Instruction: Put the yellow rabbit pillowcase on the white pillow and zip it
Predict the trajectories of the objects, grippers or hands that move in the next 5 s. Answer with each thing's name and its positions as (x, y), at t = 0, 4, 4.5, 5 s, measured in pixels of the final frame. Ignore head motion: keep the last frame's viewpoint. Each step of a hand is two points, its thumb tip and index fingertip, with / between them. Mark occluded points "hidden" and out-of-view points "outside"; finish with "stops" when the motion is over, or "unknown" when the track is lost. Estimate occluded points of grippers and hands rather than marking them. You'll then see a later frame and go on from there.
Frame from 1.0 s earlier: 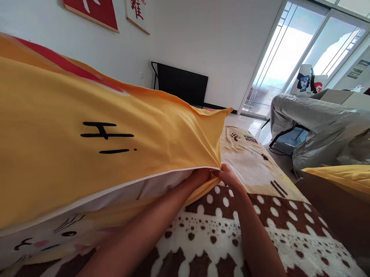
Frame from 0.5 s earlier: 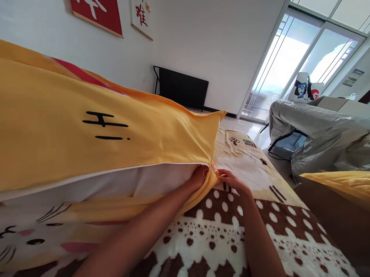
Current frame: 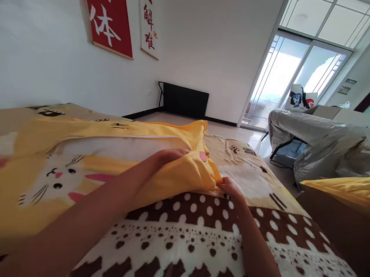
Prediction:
yellow rabbit pillowcase: (110, 163) (185, 113) (180, 161) (175, 207)
white pillow: (116, 148) hidden hidden (186, 154)
left hand: (199, 157)/(196, 161) (118, 58)/(118, 75) unknown
right hand: (216, 184)/(220, 188) (269, 95)/(263, 102) unknown

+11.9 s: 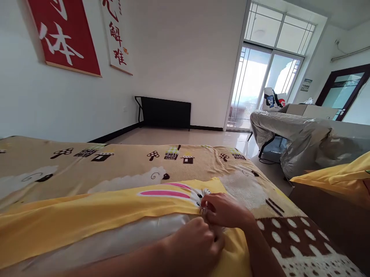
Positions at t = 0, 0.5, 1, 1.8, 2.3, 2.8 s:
yellow rabbit pillowcase: (121, 212) (127, 216) (114, 220) (118, 221) (125, 222) (125, 222)
white pillow: (119, 239) (129, 249) (113, 256) (114, 239) (113, 256) (105, 263)
left hand: (212, 254)/(211, 248) (212, 237)/(220, 223) (216, 241)/(221, 217) (225, 235)/(224, 234) (221, 204)/(228, 189) (216, 207)/(222, 193)
right hand: (210, 214)/(203, 210) (223, 192)/(216, 190) (218, 188)/(210, 183) (230, 190)/(222, 184) (223, 190)/(222, 180) (228, 190)/(220, 176)

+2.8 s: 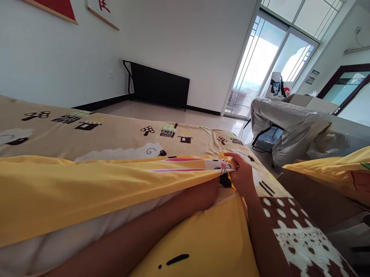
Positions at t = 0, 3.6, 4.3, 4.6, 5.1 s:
left hand: (217, 184)/(223, 172) (227, 180)/(229, 177) (216, 181)/(223, 167) (216, 177)/(217, 166) (219, 180)/(222, 167)
right hand: (231, 170)/(224, 156) (227, 174)/(219, 164) (227, 171)/(221, 162) stops

